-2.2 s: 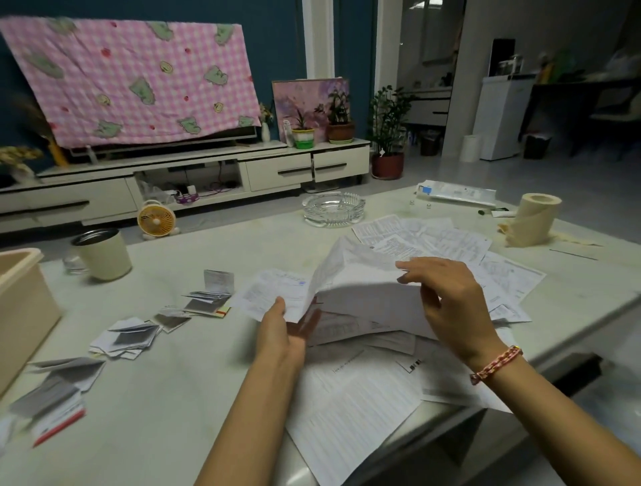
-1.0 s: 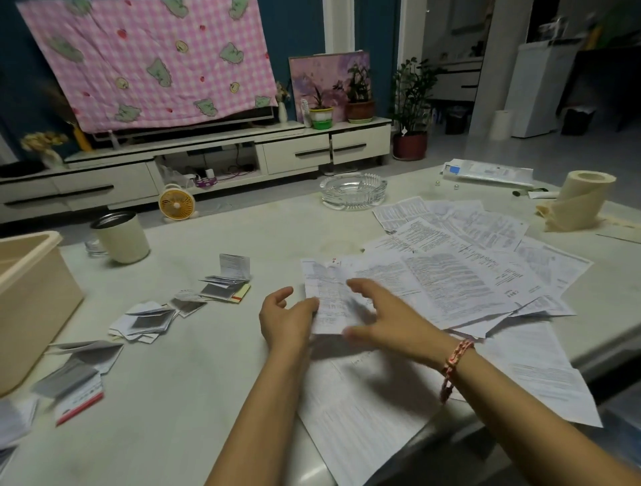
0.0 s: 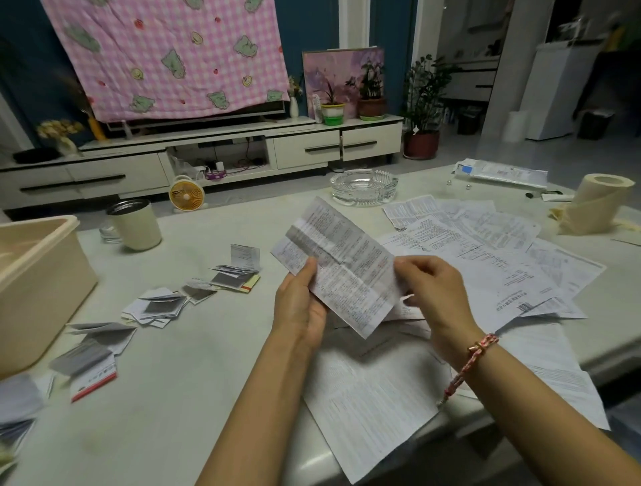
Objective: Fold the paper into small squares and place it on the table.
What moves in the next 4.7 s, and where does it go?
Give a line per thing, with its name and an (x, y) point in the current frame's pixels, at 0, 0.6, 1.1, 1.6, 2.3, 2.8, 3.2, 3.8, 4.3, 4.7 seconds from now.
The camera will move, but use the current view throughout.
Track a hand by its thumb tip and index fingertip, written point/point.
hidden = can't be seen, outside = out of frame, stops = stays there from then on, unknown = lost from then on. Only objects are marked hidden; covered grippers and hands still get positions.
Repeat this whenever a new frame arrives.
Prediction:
large white printed leaflet: (340, 266) (353, 282) (374, 295) (376, 285) (378, 307) (365, 296) (374, 288) (373, 294) (374, 292) (360, 285)
left hand: (320, 258)/(324, 250) (336, 253)/(348, 251) (350, 264)/(327, 258) (355, 278)/(357, 273) (367, 285)/(370, 286) (352, 270)/(353, 268) (367, 265)/(368, 269) (364, 264)/(365, 272) (334, 242)/(361, 274) (312, 247)/(338, 271)
right hand: (398, 255)/(395, 258) (384, 246)/(345, 271) (374, 277)/(361, 273) (388, 285)/(375, 277) (396, 285)/(380, 286) (390, 257)/(369, 280) (380, 271)/(376, 273) (376, 261)/(381, 275) (401, 240)/(380, 276) (373, 259)/(373, 263)

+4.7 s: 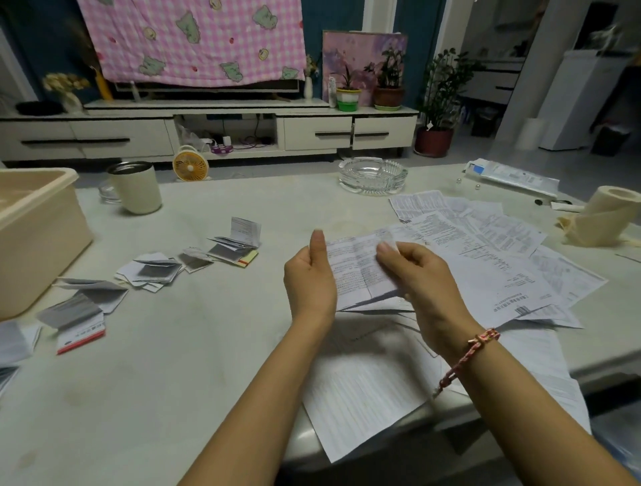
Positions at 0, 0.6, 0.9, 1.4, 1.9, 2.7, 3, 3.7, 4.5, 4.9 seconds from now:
large white printed leaflet: (361, 269) (327, 255) (337, 258) (333, 272) (311, 270) (281, 268) (290, 239) (274, 235) stops
white leaflet with black logo: hidden hidden hidden hidden hidden hidden hidden (420, 271) (381, 280) (380, 250)
left hand: (315, 225)/(339, 253) (304, 225)/(352, 231) (319, 235)/(339, 235) (307, 227)/(299, 277) (329, 229)/(324, 262) (265, 239)/(271, 258) (246, 248)/(258, 255) (266, 259)/(272, 262) (354, 259)/(353, 255) (334, 225)/(348, 236)
right hand: (377, 245)/(376, 249) (339, 268)/(335, 238) (346, 262)/(357, 242) (329, 281)/(334, 278) (341, 219)/(353, 266) (286, 241)/(287, 262) (313, 235)/(311, 243) (344, 225)/(342, 227) (403, 276)/(410, 288) (419, 217)/(405, 229)

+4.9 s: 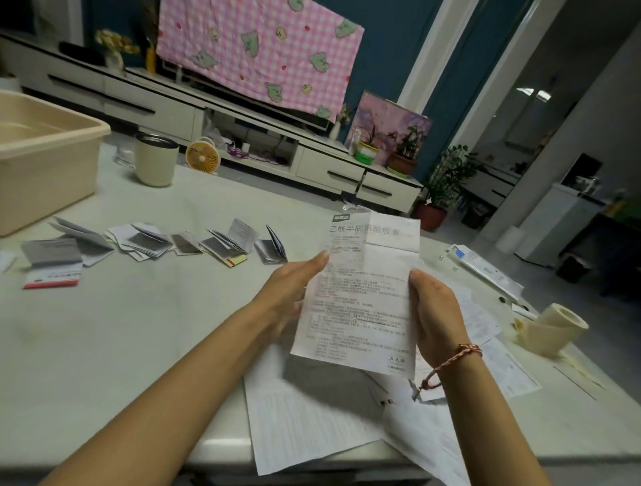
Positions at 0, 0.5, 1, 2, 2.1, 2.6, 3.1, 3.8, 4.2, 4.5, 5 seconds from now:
white leaflet with black logo: (361, 293) (349, 311) (337, 320) (345, 292) (344, 295) (346, 303) (324, 291) (328, 305) (300, 293) (310, 258) (257, 249)
left hand: (331, 257)/(338, 271) (323, 278)/(325, 277) (343, 274)/(348, 279) (327, 272)/(330, 270) (328, 271)/(329, 269) (307, 263)/(327, 269) (319, 270)/(320, 266) (329, 276)/(329, 269) (284, 271)/(291, 268) (262, 268)/(255, 253) (266, 279)/(267, 262)
right hand: (402, 275)/(388, 281) (377, 292)/(370, 287) (338, 299)/(349, 259) (363, 281)/(378, 262) (359, 287)/(366, 269) (366, 305)/(360, 300) (395, 264)/(390, 258) (332, 307)/(326, 298) (319, 298)/(325, 289) (328, 275)/(323, 265) (274, 265)/(264, 272)

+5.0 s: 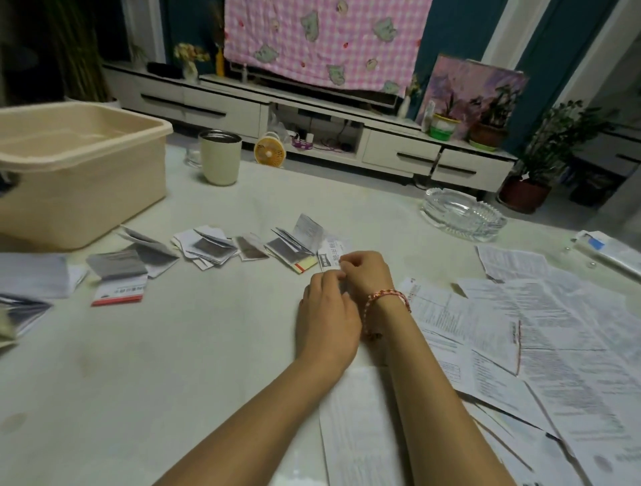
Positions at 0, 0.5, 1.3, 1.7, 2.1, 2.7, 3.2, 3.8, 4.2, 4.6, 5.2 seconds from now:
white leaflet with black logo: (330, 255) (339, 241) (333, 242) stops
small red-edged leaflet with blank back: (466, 323) (466, 323) (428, 318) (461, 280) (431, 294) (426, 343) (436, 283) (429, 303) (410, 297) (392, 302) (329, 272)
left hand: (342, 290)/(342, 268) (341, 289)/(339, 271) (354, 289)/(353, 271) (386, 266)/(367, 253) (391, 282)/(380, 257) (413, 273)/(405, 238) (409, 283)/(414, 282) (403, 267)/(408, 274) (389, 268)/(397, 270) (376, 264)/(379, 275) (313, 279)/(314, 273)
right hand: (349, 269)/(338, 279) (357, 251)/(347, 240) (428, 326)/(438, 310) (468, 257)/(458, 279) (462, 258)/(445, 254) (403, 313)/(406, 304) (438, 276)/(427, 264) (445, 294)/(431, 296) (422, 268)/(416, 270) (402, 283)/(406, 278) (343, 277)/(351, 292)

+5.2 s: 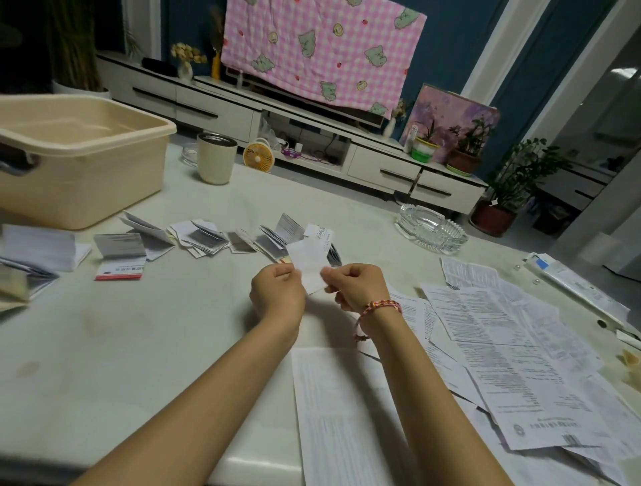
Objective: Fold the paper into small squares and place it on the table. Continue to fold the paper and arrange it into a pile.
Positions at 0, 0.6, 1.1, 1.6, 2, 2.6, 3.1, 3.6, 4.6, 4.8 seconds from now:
small red-edged leaflet with blank back: (309, 265) (187, 269) (140, 279) stops
white leaflet with teal borders: (416, 336) (416, 336) (416, 336) (416, 336) (399, 325) (400, 319) (538, 253) (538, 264) (403, 308) (415, 288)
left hand: (295, 271)/(296, 266) (173, 292)/(191, 269) (134, 292)/(127, 270) (403, 314)/(399, 301) (354, 312)/(359, 298) (350, 330)/(360, 325) (374, 311)/(377, 324) (402, 312)/(395, 326) (379, 311)/(389, 295) (389, 293)/(403, 292)
right hand: (321, 270)/(327, 282) (217, 285)/(222, 278) (197, 293)/(190, 283) (414, 352)/(417, 326) (395, 348)/(401, 342) (420, 334)/(416, 323) (559, 263)/(530, 272) (554, 281)/(551, 266) (433, 362)/(455, 316) (459, 356)/(465, 313)

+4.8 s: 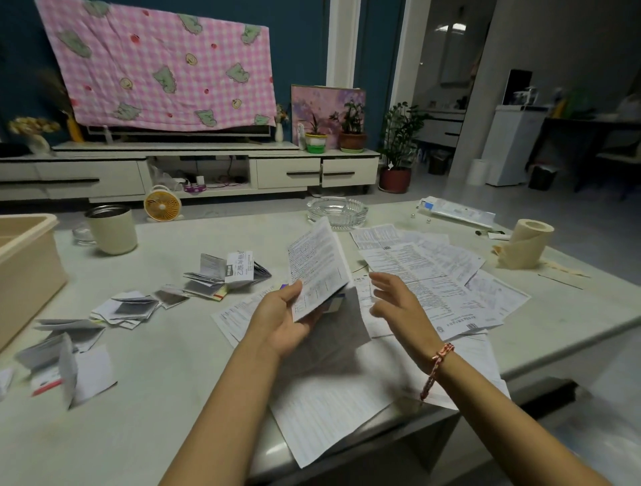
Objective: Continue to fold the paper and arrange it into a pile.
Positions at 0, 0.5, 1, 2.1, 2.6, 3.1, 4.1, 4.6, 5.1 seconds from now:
white leaflet with teal borders: (320, 271) (338, 256) (323, 261) (294, 277) (285, 280) (264, 295) (286, 244) (281, 253) (281, 253)
yellow leaflet with purple border: (335, 303) (335, 303) (335, 303) (335, 303) (335, 303) (335, 303) (335, 303) (335, 303) (322, 330)
left hand: (306, 282)/(318, 276) (309, 273)/(325, 268) (314, 279)/(330, 269) (287, 269)/(299, 262) (288, 271)/(284, 268) (257, 287)/(257, 280) (276, 307)/(266, 290) (306, 330)/(292, 311) (311, 332)/(298, 322)
right hand: (365, 304)/(362, 272) (380, 286)/(379, 246) (350, 296)/(347, 246) (335, 276)/(306, 275) (314, 293)/(304, 288) (299, 309)/(296, 306) (300, 255)/(303, 245) (309, 275)/(309, 271) (328, 326)/(335, 311)

